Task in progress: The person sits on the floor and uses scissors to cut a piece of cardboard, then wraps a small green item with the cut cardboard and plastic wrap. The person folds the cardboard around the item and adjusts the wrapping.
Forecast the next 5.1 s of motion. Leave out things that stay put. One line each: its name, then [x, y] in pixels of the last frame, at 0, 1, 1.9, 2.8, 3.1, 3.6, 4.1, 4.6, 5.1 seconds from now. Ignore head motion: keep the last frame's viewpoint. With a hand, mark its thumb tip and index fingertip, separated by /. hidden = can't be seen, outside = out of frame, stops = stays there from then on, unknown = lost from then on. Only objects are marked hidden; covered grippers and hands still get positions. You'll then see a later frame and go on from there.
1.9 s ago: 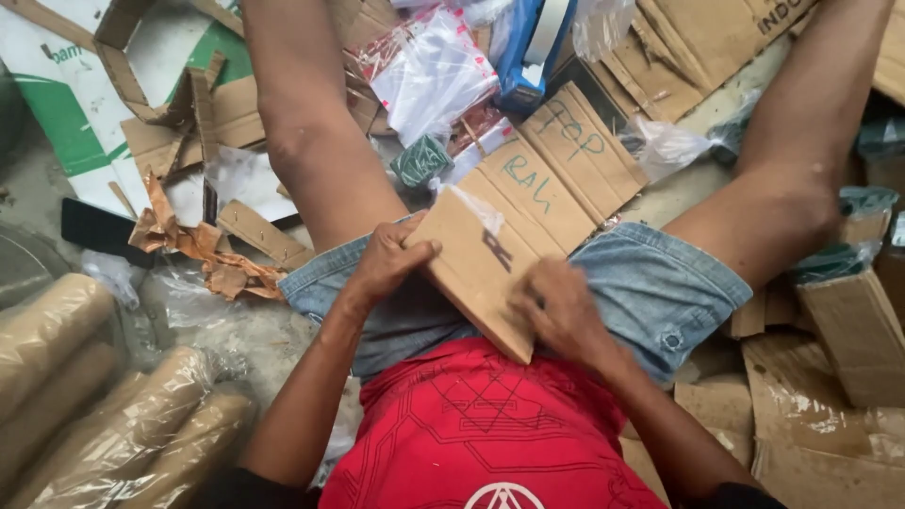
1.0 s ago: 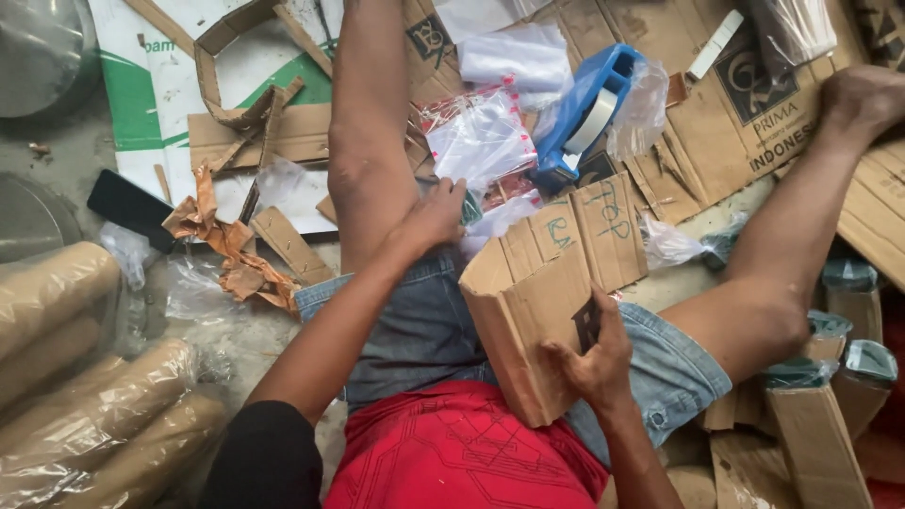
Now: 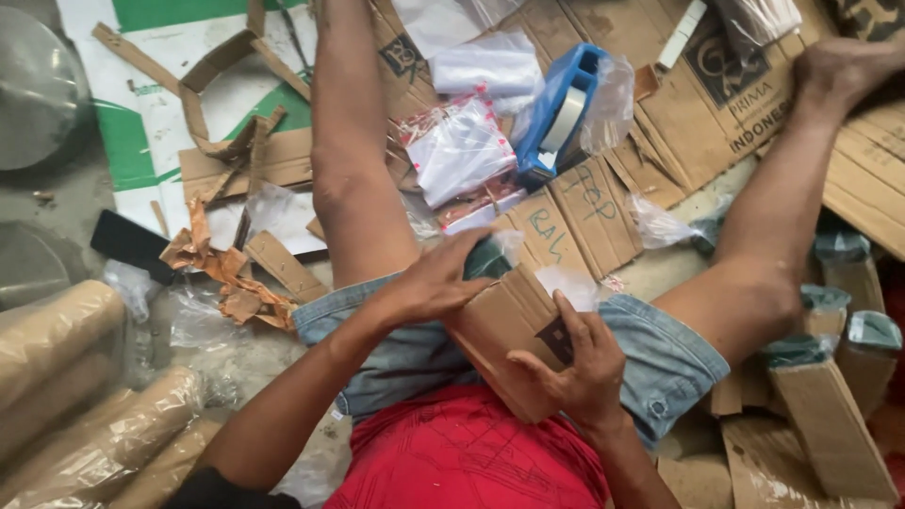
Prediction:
creased cardboard strip with barcode and handwriting: [537, 276] [541, 271] [536, 280] [544, 304] [550, 304] [554, 307] stops
green item in clear plastic wrap: [489, 259] [500, 261] [508, 272] [531, 275] [545, 273] [564, 272] [558, 278] [567, 277] [568, 277]
left hand: [495, 281]/[496, 229] [518, 286]/[505, 223] [522, 299]/[516, 220] [489, 306]/[490, 249] [489, 300]/[486, 248] [494, 295]/[488, 245] [495, 296]/[491, 248] stops
right hand: [511, 352]/[559, 297] [513, 348]/[569, 290] [529, 315]/[532, 248] [540, 320]/[551, 230] [549, 319]/[570, 251] [561, 318]/[587, 253] [562, 321]/[586, 253] [567, 325]/[595, 246] [573, 327]/[598, 254]

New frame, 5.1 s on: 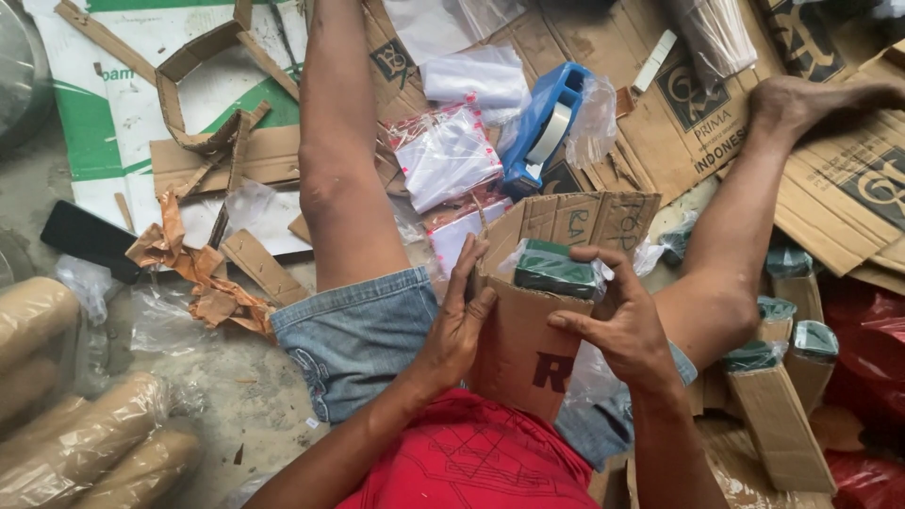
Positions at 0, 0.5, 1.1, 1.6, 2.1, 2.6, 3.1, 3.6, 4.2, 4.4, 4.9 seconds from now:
creased cardboard strip with barcode and handwriting: [540, 304] [542, 333] [511, 292] [511, 279] [510, 295] [528, 295] [540, 286] [545, 280] [570, 261] [594, 252] [607, 265]
green item in clear plastic wrap: [556, 270] [538, 295] [454, 289] [405, 291] [435, 262] [470, 269] [485, 282] [489, 278] [524, 286] [560, 289] [588, 306]
left hand: [491, 287]/[488, 239] [475, 291]/[485, 240] [408, 313]/[421, 291] [402, 300]/[379, 291] [420, 298]/[411, 279] [461, 298]/[461, 276] [469, 325]/[470, 298] [489, 309]/[490, 288] [511, 320]/[503, 276] [530, 318]/[526, 272] [553, 325]/[545, 271]
right hand: [559, 318]/[583, 249] [544, 342]/[559, 267] [455, 326]/[469, 244] [398, 320]/[419, 256] [444, 288]/[451, 242] [497, 285]/[489, 281] [518, 290]/[510, 272] [522, 291]/[532, 286] [499, 337]/[555, 274] [521, 331]/[577, 289] [546, 349]/[585, 297]

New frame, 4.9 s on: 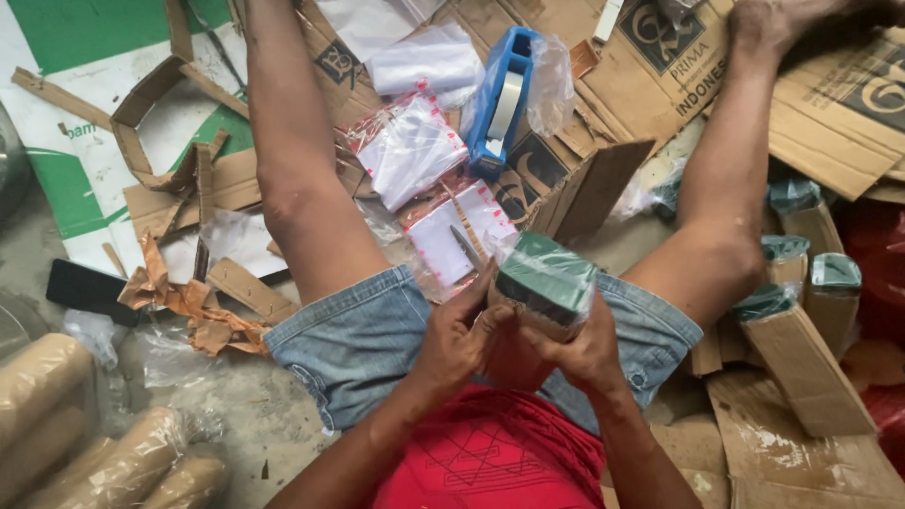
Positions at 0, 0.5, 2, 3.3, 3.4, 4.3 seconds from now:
creased cardboard strip with barcode and handwriting: [559, 233] [477, 190] [395, 196] [351, 201] [354, 203] [338, 181]
green item in clear plastic wrap: [546, 279] [392, 328] [342, 315] [331, 317] [334, 318] [323, 321]
left hand: [508, 304]/[496, 250] [411, 326]/[398, 269] [358, 284]/[352, 281] [335, 275]/[323, 273] [335, 276]/[325, 274] [337, 297]/[316, 285]
right hand: [511, 329]/[545, 269] [415, 328]/[402, 298] [373, 319]/[356, 284] [335, 358]/[331, 286] [331, 339]/[329, 285] [343, 316]/[347, 299]

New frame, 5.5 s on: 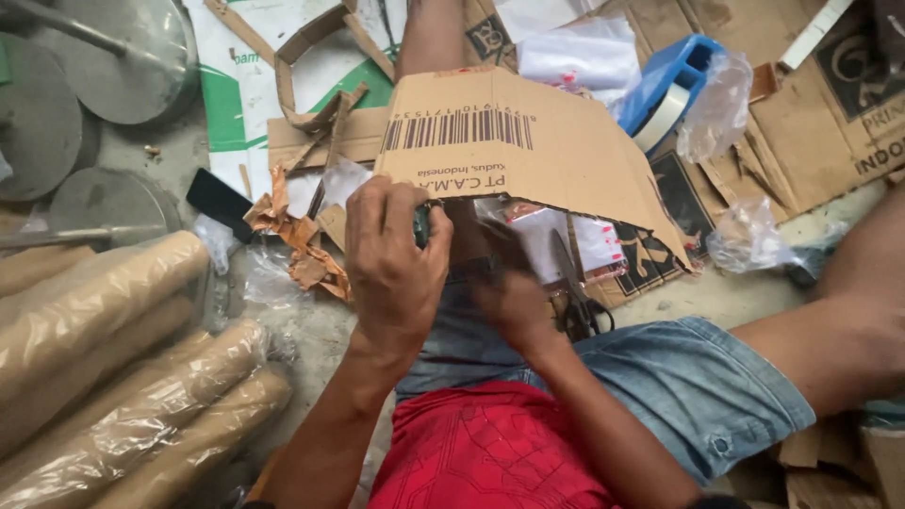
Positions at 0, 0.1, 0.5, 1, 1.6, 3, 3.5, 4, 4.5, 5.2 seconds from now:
creased cardboard strip with barcode and handwriting: [516, 153] [511, 152] [501, 167] [501, 188] [529, 199] [552, 205] [552, 207] [559, 197] [636, 176] [654, 196]
black-handled scissors: [577, 294] [577, 294] [571, 292] [535, 404] [519, 407] [492, 328] [493, 326] [497, 330] [554, 278] [593, 318]
left hand: [425, 205]/[424, 198] [421, 206]/[419, 201] [425, 217]/[400, 185] [442, 241]/[421, 208] [471, 248]/[463, 223] [467, 273]/[492, 235] [470, 270]/[488, 240] [470, 266]/[475, 234] [556, 242]/[554, 213] [538, 240]/[533, 307]
right hand: [481, 294]/[481, 282] [530, 269]/[545, 256] [562, 322]/[586, 314] [534, 466]/[512, 410] [532, 434]/[482, 410] [470, 313]/[460, 344] [474, 323]/[477, 349] [481, 351]/[465, 341] [532, 307]/[545, 274] [561, 372]/[583, 309]

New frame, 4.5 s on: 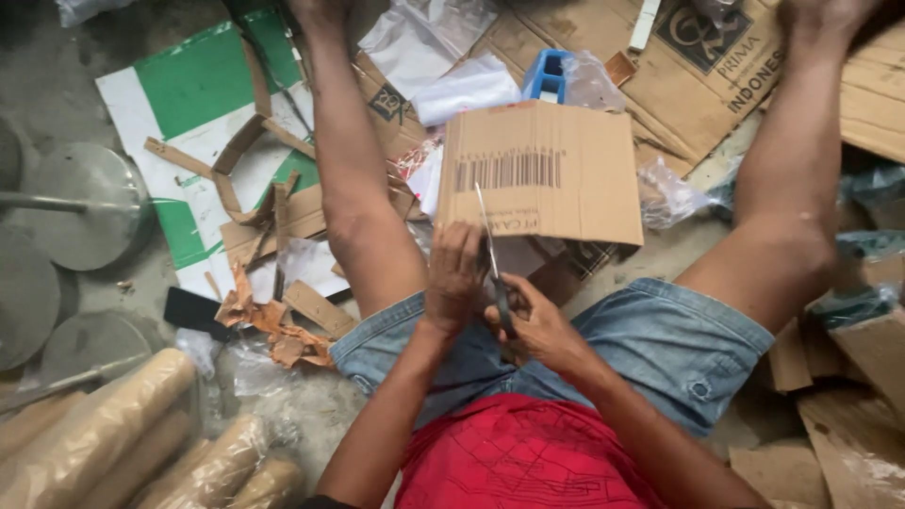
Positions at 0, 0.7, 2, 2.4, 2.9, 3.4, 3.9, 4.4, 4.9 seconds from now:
creased cardboard strip with barcode and handwriting: [534, 173] [554, 184] [549, 197] [544, 199] [540, 204] [533, 214] [522, 217] [525, 216] [518, 210]
black-handled scissors: [496, 280] [543, 306] [554, 305] [550, 306] [546, 306] [541, 298] [537, 299] [536, 298] [529, 291]
left hand: [492, 249]/[478, 225] [468, 251]/[485, 311] [535, 248]/[503, 229] [526, 257]/[494, 236] [525, 260]/[495, 242] [513, 266]/[481, 249] [512, 273]/[477, 253] [510, 273]/[475, 253] [511, 275]/[481, 257]
right hand: [486, 312]/[494, 280] [532, 362]/[537, 300] [528, 316]/[531, 296] [528, 316]/[530, 299] [526, 320]/[527, 305] [521, 311]/[520, 311] [508, 312]/[522, 319] [516, 314]/[523, 321] [513, 320]/[521, 298]

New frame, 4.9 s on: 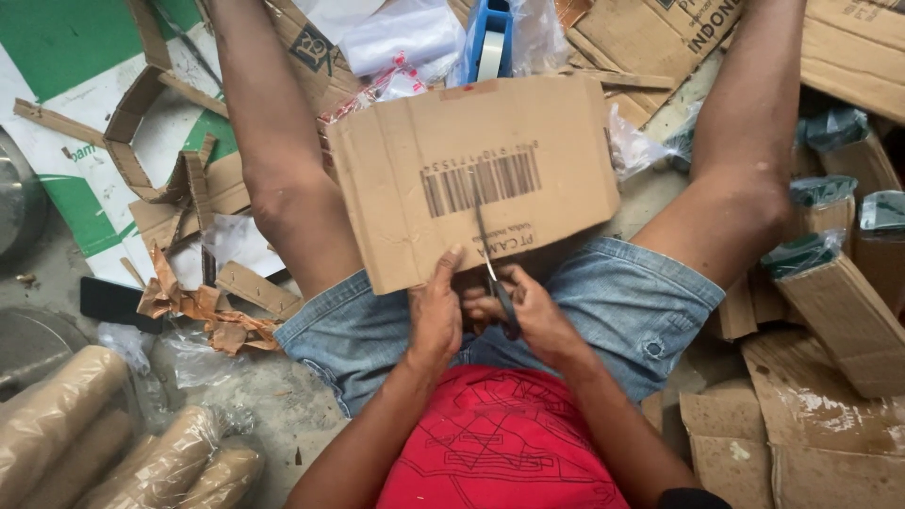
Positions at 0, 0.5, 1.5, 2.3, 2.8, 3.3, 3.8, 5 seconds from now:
creased cardboard strip with barcode and handwriting: [475, 181] [475, 186] [480, 192] [479, 214] [453, 227] [449, 230] [465, 253] [455, 258]
black-handled scissors: [491, 271] [486, 270] [488, 274] [498, 303] [468, 329] [467, 335] [483, 345] [487, 368]
left hand: [470, 255]/[438, 235] [461, 256]/[429, 239] [464, 260]/[434, 244] [418, 221]/[412, 226] [406, 149]/[401, 167] [403, 151]/[393, 178] [417, 164]/[412, 196] [398, 191]/[400, 203]
right hand: [475, 305]/[483, 278] [468, 294]/[472, 278] [481, 295]/[475, 283] [494, 325]/[485, 318] [503, 346]/[458, 325] [465, 361]/[456, 360] [458, 365]/[456, 320] [503, 325]/[494, 307]

